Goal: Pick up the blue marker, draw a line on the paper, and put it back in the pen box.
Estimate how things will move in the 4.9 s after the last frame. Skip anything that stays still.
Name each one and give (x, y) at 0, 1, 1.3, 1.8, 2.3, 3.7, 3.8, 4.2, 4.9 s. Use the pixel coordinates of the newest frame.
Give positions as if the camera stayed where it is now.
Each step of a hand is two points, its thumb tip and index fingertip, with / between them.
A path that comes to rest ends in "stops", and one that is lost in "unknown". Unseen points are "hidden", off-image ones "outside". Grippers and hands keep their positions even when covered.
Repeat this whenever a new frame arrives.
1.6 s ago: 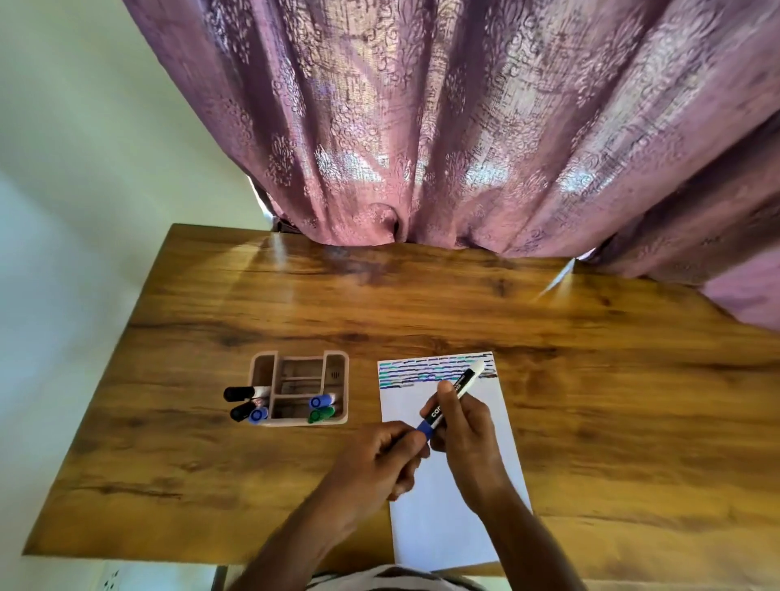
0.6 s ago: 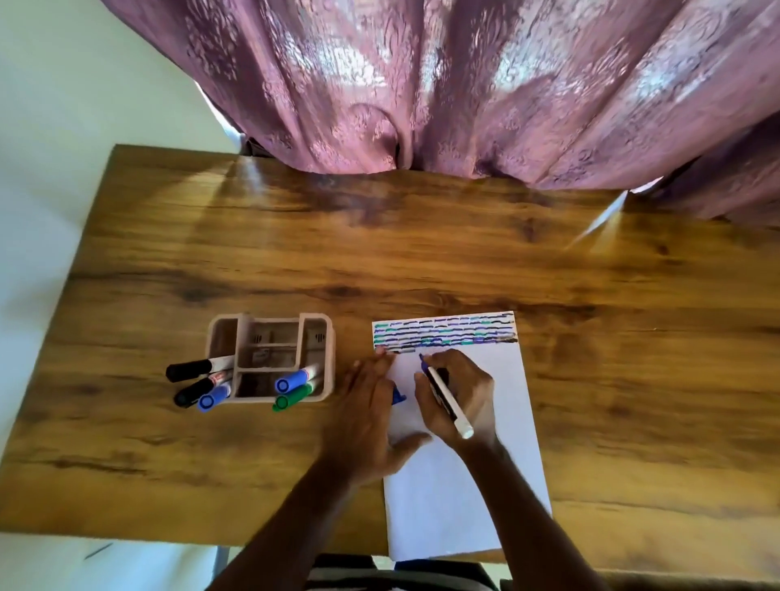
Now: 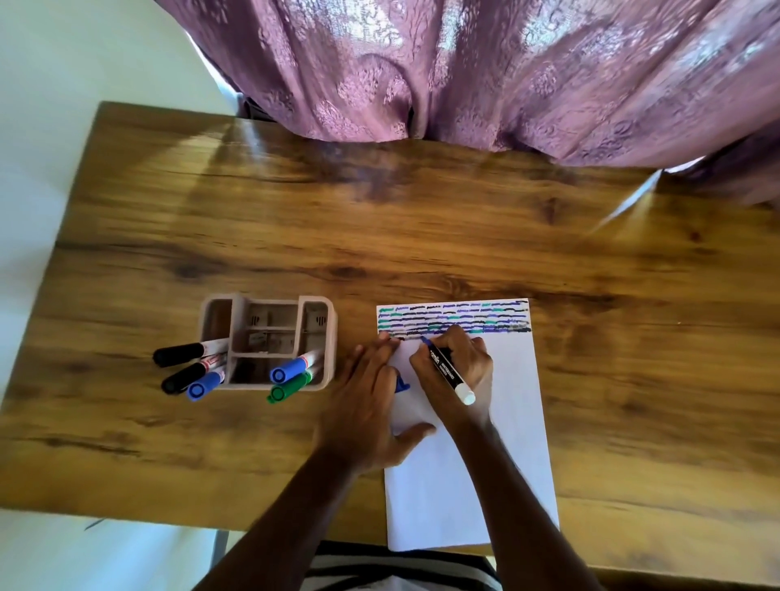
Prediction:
blue marker with black label: (448, 372) (451, 370) (453, 370) (454, 370) (456, 369) (461, 426) (448, 425) (423, 425) (321, 405)
blue marker cap: (400, 384) (401, 383) (401, 384) (400, 382) (400, 383) (349, 432) (353, 436) (336, 439) (270, 410)
left hand: (430, 422)/(395, 354) (432, 422)/(397, 355) (433, 422)/(398, 354) (434, 423)/(399, 355) (432, 422)/(397, 354) (364, 442)/(369, 420) (365, 447)/(371, 424) (350, 445)/(357, 432) (274, 441)/(262, 419)
right hand: (419, 347)/(437, 344) (424, 346)/(439, 340) (423, 343)/(439, 338) (428, 343)/(442, 340) (429, 343)/(443, 339) (420, 427)/(411, 432) (410, 429)/(398, 435) (374, 440)/(385, 429) (304, 405)/(281, 378)

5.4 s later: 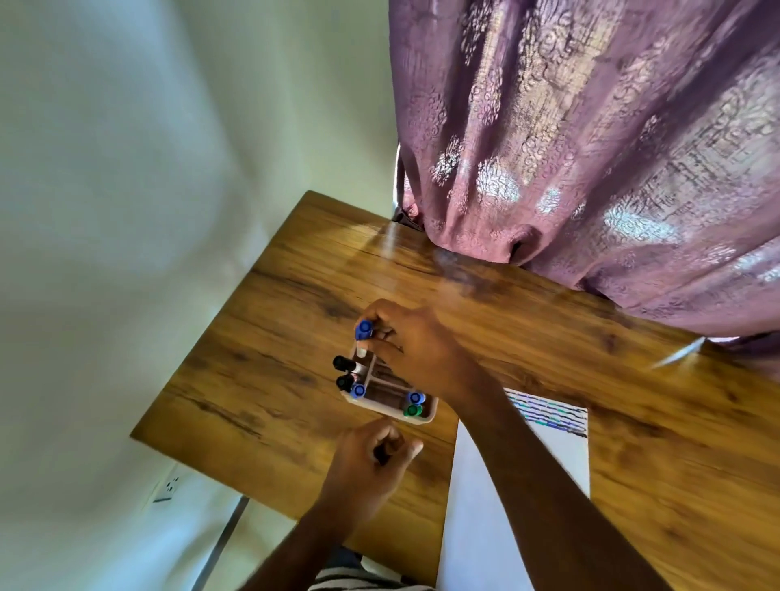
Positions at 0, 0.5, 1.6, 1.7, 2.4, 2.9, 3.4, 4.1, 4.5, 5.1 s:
blue marker with white barrel: (418, 398) (418, 398) (504, 366) (492, 398) (543, 449) (602, 432) (524, 465) (523, 454) stops
blue marker cap: (364, 330) (349, 353) stops
blue marker cap: (417, 397) (417, 397) (504, 361) (490, 393) (510, 473) (493, 456) (479, 442) stops
left hand: (418, 442)/(396, 461) (414, 434)/(390, 453) (463, 465)/(447, 470) (471, 454)/(466, 453) (511, 475)/(506, 495) (510, 466)/(507, 494) (506, 480)/(484, 416) stops
right hand: (367, 343)/(363, 325) (369, 356)/(351, 341) (499, 372)/(488, 337) (486, 418)/(478, 374) (529, 440)/(505, 465) (581, 417)/(569, 434) (507, 430)/(519, 429) (501, 423)/(519, 423) stops

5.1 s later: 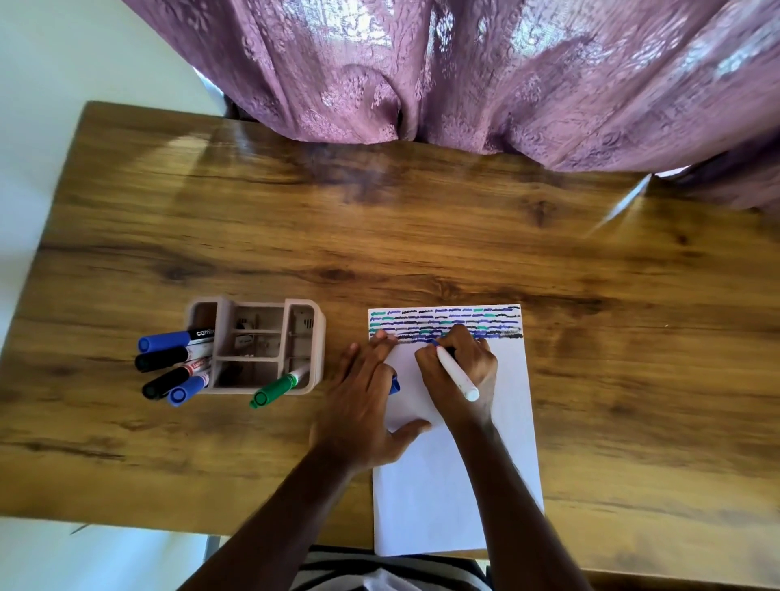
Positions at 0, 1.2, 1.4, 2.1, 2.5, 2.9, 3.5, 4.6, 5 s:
blue marker with white barrel: (456, 372) (457, 371) (457, 369) (498, 359) (485, 416) (444, 414) (376, 413) (158, 318) (182, 324)
blue marker cap: (394, 384) (394, 382) (393, 381) (381, 378) (371, 407) (366, 431) (298, 449) (135, 305) (162, 327)
left hand: (429, 417)/(395, 348) (430, 417)/(394, 349) (429, 416)/(394, 348) (402, 388)/(396, 348) (385, 417)/(389, 398) (379, 433)/(384, 406) (312, 450)/(306, 447) (111, 384)/(103, 396) (87, 389)/(129, 391)
right hand: (421, 343)/(440, 341) (424, 343)/(443, 339) (426, 342)/(445, 339) (447, 349)/(458, 349) (449, 413)/(450, 426) (414, 423)/(409, 429) (328, 419)/(349, 424) (163, 321)/(135, 299) (196, 319)/(163, 306)

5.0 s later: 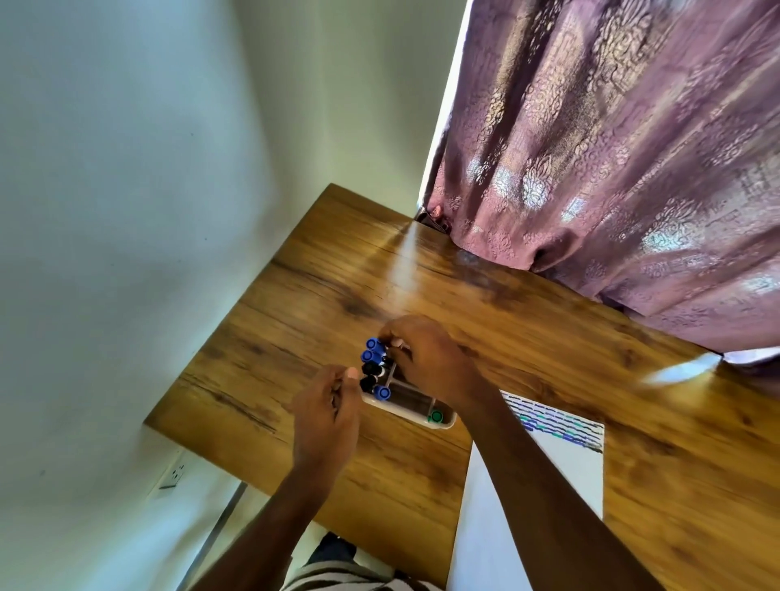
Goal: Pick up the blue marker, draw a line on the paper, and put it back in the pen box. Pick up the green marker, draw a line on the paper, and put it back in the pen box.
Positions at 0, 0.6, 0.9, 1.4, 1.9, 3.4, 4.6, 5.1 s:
green marker: (436, 416) (436, 412) (467, 401) (554, 446) (600, 447) (552, 470) stops
green marker cap: (436, 416) (434, 410) (461, 396) (514, 453) (572, 472) (497, 437) stops
left hand: (352, 368)/(362, 380) (452, 409)/(440, 400) (467, 394)/(462, 389) (523, 457)/(530, 473) (568, 469)/(564, 516) (515, 488)/(498, 410) stops
right hand: (394, 348)/(378, 332) (435, 426)/(425, 400) (476, 407)/(477, 383) (589, 438)/(557, 433) (603, 432)/(564, 452) (535, 437)/(547, 440) (543, 435)/(548, 440) (536, 436)/(548, 438)

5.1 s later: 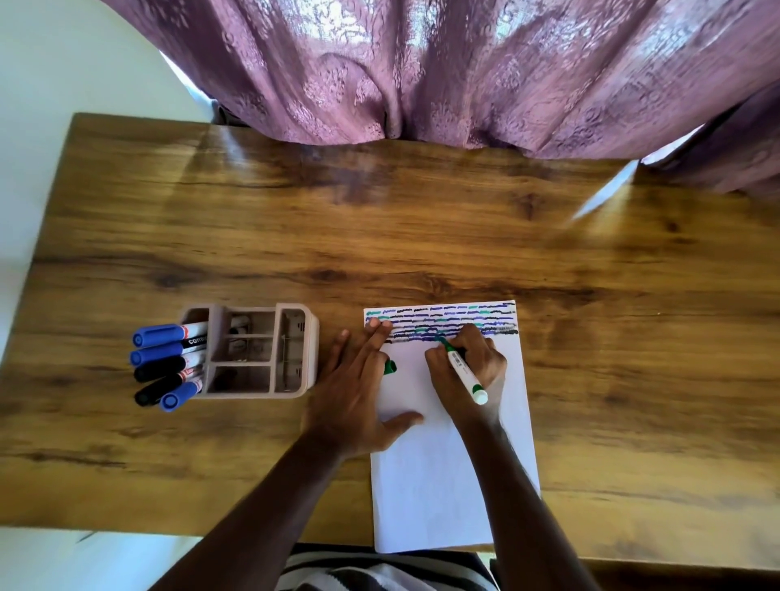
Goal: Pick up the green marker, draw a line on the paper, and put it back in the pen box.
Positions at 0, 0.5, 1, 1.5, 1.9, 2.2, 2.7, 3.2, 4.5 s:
green marker: (462, 370) (464, 371) (475, 371) (490, 363) (457, 418) (428, 428) (385, 437) (280, 352) (183, 323)
green marker cap: (389, 367) (388, 368) (389, 367) (380, 370) (341, 409) (327, 427) (312, 455) (261, 406) (175, 319)
left hand: (420, 413)/(385, 333) (422, 413)/(386, 336) (421, 414)/(386, 338) (383, 382)/(393, 351) (348, 418)/(358, 398) (334, 427)/(350, 413) (320, 453)/(326, 440) (258, 424)/(271, 408) (191, 386)/(157, 349)
right hand: (432, 347)/(448, 343) (436, 345)/(450, 342) (449, 345)/(457, 346) (438, 360)/(446, 364) (422, 410)/(418, 419) (394, 424)/(387, 425) (348, 457)/(354, 442) (245, 422)/(257, 407) (185, 328)/(181, 323)

